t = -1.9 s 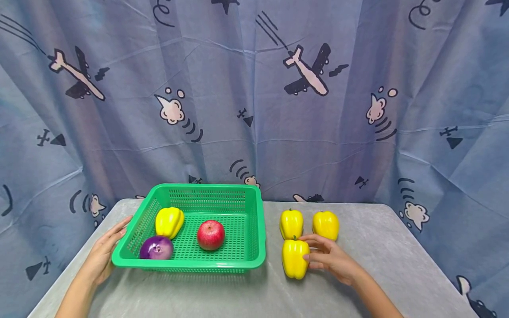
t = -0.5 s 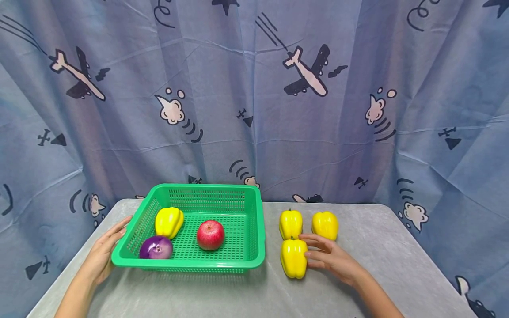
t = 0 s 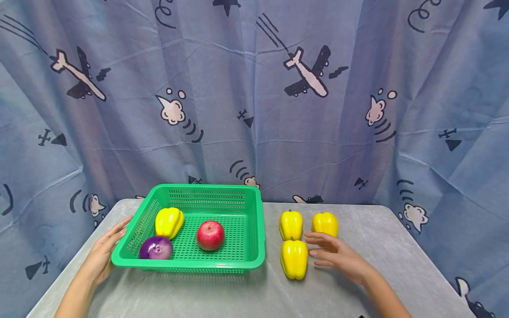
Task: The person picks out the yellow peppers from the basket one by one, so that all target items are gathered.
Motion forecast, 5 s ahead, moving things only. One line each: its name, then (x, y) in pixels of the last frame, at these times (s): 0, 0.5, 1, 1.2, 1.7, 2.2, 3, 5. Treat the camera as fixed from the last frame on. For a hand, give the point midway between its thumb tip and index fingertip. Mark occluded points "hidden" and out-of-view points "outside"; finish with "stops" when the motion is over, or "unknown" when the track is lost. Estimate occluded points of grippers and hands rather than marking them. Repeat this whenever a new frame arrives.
right hand: (316, 242) (319, 243) (318, 248) (316, 252) (308, 254) (293, 251) (265, 239) (210, 224)

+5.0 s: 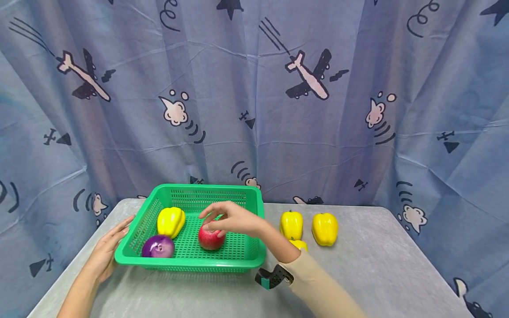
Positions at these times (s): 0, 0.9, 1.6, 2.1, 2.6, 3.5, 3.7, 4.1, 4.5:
right hand: (212, 223) (195, 214) (190, 207) (189, 202) (189, 199) (185, 203) (185, 205) (183, 209) (181, 212)

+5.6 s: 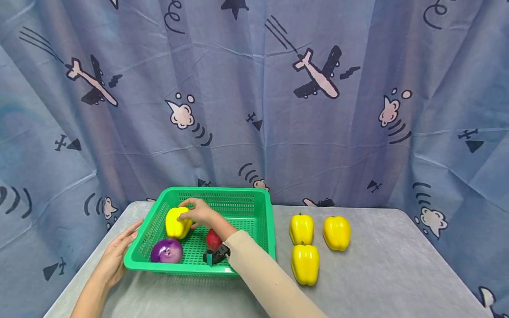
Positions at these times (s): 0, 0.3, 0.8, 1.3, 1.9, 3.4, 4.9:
yellow bell pepper: (178, 223) (178, 220) (178, 219) (180, 218) (182, 220) (189, 225) (207, 232)
right hand: (187, 213) (186, 210) (186, 209) (189, 208) (190, 209) (199, 214) (220, 220)

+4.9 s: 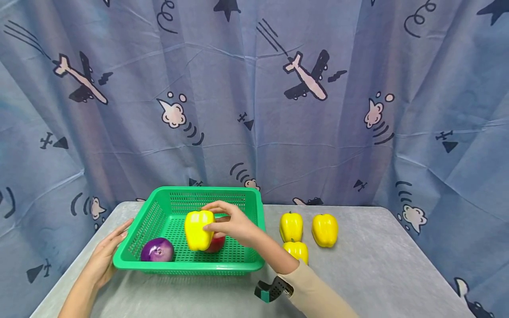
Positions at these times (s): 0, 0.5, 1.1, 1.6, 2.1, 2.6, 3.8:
yellow bell pepper: (200, 230) (206, 234) (214, 243) (222, 245) (231, 250) (242, 255) (268, 268)
right hand: (212, 218) (219, 222) (227, 230) (236, 230) (246, 235) (257, 240) (284, 253)

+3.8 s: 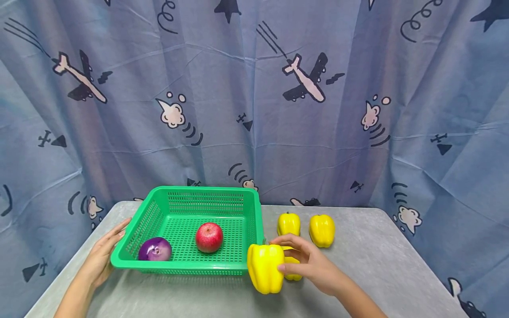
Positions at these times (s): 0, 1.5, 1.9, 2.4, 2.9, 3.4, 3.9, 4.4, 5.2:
yellow bell pepper: (266, 268) (300, 276) (306, 274) (312, 269) (319, 265) (325, 261) (328, 259) stops
right hand: (282, 252) (317, 260) (323, 257) (329, 253) (337, 250) (341, 247) stops

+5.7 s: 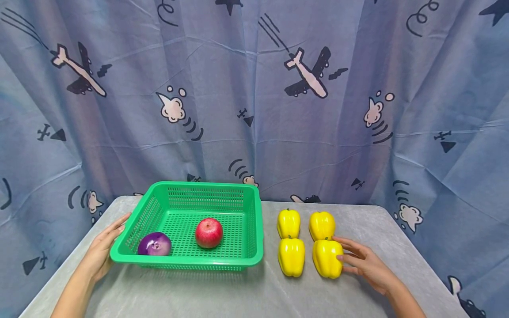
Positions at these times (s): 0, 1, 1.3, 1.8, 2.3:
right hand: (341, 245) (343, 243) (344, 241) (350, 238) (356, 234)

